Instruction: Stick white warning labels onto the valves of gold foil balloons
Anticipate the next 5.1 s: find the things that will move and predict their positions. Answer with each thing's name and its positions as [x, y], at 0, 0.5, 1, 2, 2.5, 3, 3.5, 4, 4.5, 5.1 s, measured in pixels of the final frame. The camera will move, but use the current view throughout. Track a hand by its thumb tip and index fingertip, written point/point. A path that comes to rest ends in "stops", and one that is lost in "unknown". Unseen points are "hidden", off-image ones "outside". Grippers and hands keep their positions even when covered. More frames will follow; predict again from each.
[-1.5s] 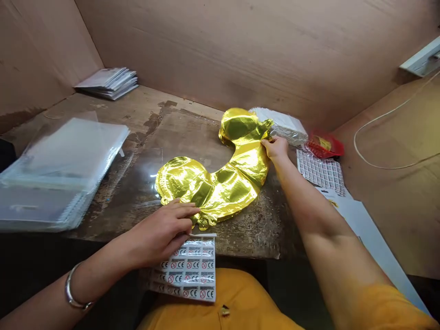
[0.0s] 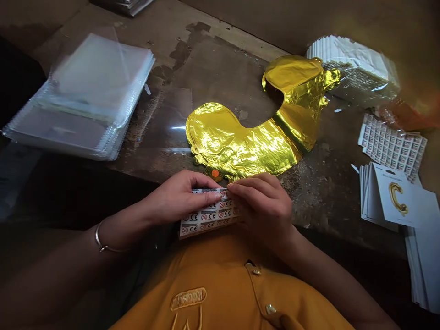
sheet of white warning labels: [208, 214] [205, 217] [220, 203] [219, 202] [219, 204] [216, 203] [224, 203] [230, 203] [227, 204] [228, 198]
gold foil letter balloon: [259, 148] [259, 148] [259, 148] [259, 148] [259, 148] [261, 144] [269, 134] [267, 137] [299, 99] [296, 95]
left hand: [225, 197]/[225, 198] [222, 197]/[219, 200] [207, 191]/[211, 192] [207, 191]/[212, 193] [207, 190]/[211, 193] [202, 191]/[203, 193] [215, 187]/[213, 191] [222, 191]/[218, 194] [219, 187]/[219, 192] [221, 187]/[216, 181]
right hand: [234, 193]/[228, 191] [238, 199]/[231, 200] [231, 157]/[233, 161] [224, 161]/[226, 166] [243, 154]/[236, 149] [231, 170]/[226, 170] [231, 151]/[238, 162] [247, 164]/[239, 163] [348, 72]/[341, 82] [244, 188]/[247, 197]

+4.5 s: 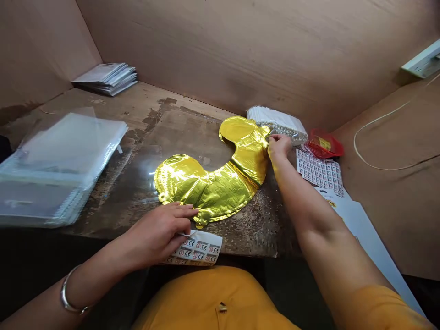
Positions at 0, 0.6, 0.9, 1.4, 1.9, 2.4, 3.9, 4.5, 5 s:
sheet of white warning labels: [195, 249] [194, 244] [184, 254] [179, 258] [177, 256] stops
left hand: [186, 232]/[187, 237] [185, 234]/[183, 227] [188, 236]/[185, 233] [183, 230]/[186, 236] [181, 228]/[185, 234] [180, 223]/[181, 236] stops
right hand: [270, 130]/[268, 136] [208, 230]/[212, 238] [195, 231]/[194, 221] [193, 236]/[186, 231] [192, 237]/[186, 236] [191, 232]/[184, 227] [190, 235]/[184, 233] [192, 234]/[185, 227] [191, 239]/[184, 235]

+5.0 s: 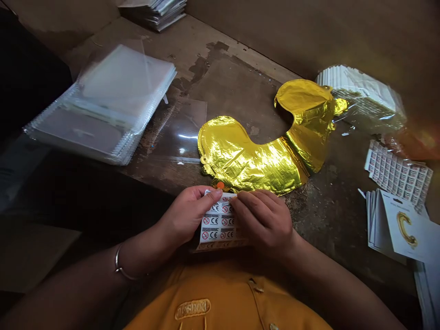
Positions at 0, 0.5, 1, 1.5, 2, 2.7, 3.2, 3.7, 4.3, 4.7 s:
sheet of white warning labels: [219, 223] [235, 233] [234, 230] [233, 231] [233, 232] [230, 228] [236, 225] [238, 230] [235, 228] [236, 216]
gold foil letter balloon: [267, 164] [267, 164] [267, 164] [267, 164] [267, 164] [269, 162] [275, 154] [270, 157] [310, 122] [306, 115]
left hand: [231, 192]/[225, 201] [221, 203]/[224, 203] [221, 202]/[223, 202] [219, 203]/[222, 203] [220, 202]/[224, 203] [213, 198]/[217, 200] [226, 199]/[222, 198] [233, 201]/[224, 202] [226, 199]/[225, 202] [232, 194]/[230, 195]
right hand: [238, 210]/[230, 204] [242, 172]/[242, 175] [233, 172]/[233, 178] [233, 174]/[234, 179] [238, 171]/[238, 167] [237, 184]/[231, 182] [241, 162]/[249, 179] [243, 182]/[236, 172] [362, 93]/[362, 92] [252, 217]/[251, 219]

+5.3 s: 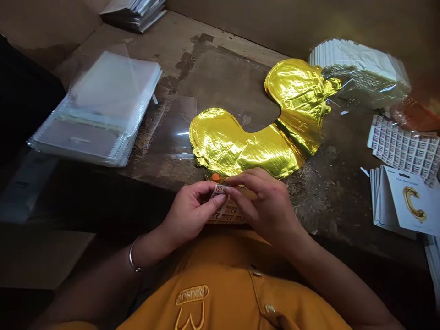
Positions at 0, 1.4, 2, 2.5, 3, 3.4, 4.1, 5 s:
sheet of white warning labels: [225, 207] [226, 206] [225, 207] [225, 209] [225, 204] [229, 208] [230, 208] [238, 207]
gold foil letter balloon: [261, 151] [261, 151] [261, 151] [261, 151] [263, 147] [265, 140] [276, 106] [302, 99]
left hand: [228, 196]/[230, 197] [215, 192]/[222, 190] [214, 192]/[221, 190] [215, 193]/[221, 190] [206, 187]/[210, 186] [217, 191]/[221, 190] [219, 189]/[223, 191] [215, 182]/[206, 188]
right hand: [227, 189]/[224, 185] [230, 164]/[230, 168] [226, 166]/[227, 170] [238, 162]/[230, 157] [227, 170]/[232, 176] [230, 152]/[236, 165] [296, 110]/[296, 111] [288, 200]/[281, 194]

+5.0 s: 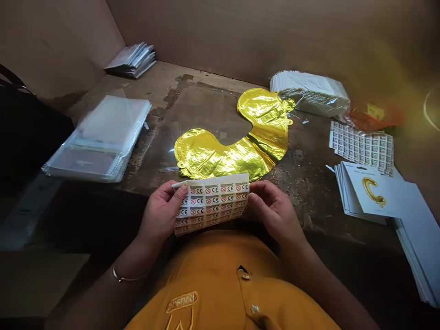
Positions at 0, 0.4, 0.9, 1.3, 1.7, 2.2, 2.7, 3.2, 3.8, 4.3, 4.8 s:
sheet of white warning labels: [212, 204] [215, 210] [219, 211] [216, 211] [221, 218] [216, 219] [214, 213] [215, 217] [208, 223] stops
left hand: [191, 185]/[187, 192] [189, 193]/[183, 204] [195, 202]/[190, 215] [205, 210]/[192, 189] [214, 211]/[214, 213] [206, 209]/[201, 210] [196, 202]/[190, 209] [215, 207]/[213, 204] [211, 210]/[210, 213] stops
right hand: [249, 194]/[248, 191] [250, 194]/[252, 204] [247, 203]/[252, 172] [242, 207]/[243, 205] [242, 209]/[242, 214] [241, 205]/[241, 211] [241, 203]/[242, 213] [231, 206]/[228, 213] [228, 206]/[227, 207] [228, 203]/[225, 202] [225, 206]/[222, 200]

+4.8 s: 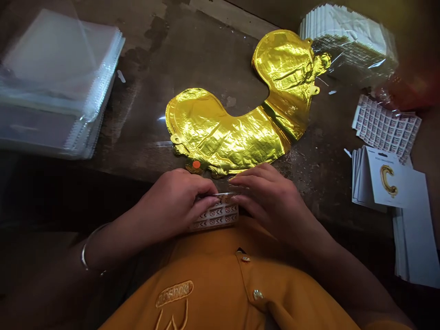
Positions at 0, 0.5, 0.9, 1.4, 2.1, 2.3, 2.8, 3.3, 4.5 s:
sheet of white warning labels: [213, 214] [213, 214] [208, 219] [200, 223] [202, 206] [198, 191] [195, 192] stops
gold foil letter balloon: [239, 138] [239, 138] [239, 138] [239, 138] [239, 138] [239, 138] [239, 138] [239, 138] [247, 126]
left hand: [216, 198]/[214, 202] [217, 199]/[216, 203] [215, 197]/[216, 201] [214, 195]/[209, 201] [200, 187]/[200, 191] [191, 182]/[192, 186] [191, 183]/[193, 186] [190, 183]/[193, 187] [184, 180]/[182, 184]
right hand: [234, 197]/[230, 189] [238, 197]/[233, 199] [239, 189]/[237, 186] [240, 196]/[233, 193] [253, 171]/[251, 171] [227, 142]/[227, 145] [207, 151]/[209, 155] [207, 152]/[209, 158] [209, 136]/[223, 155]

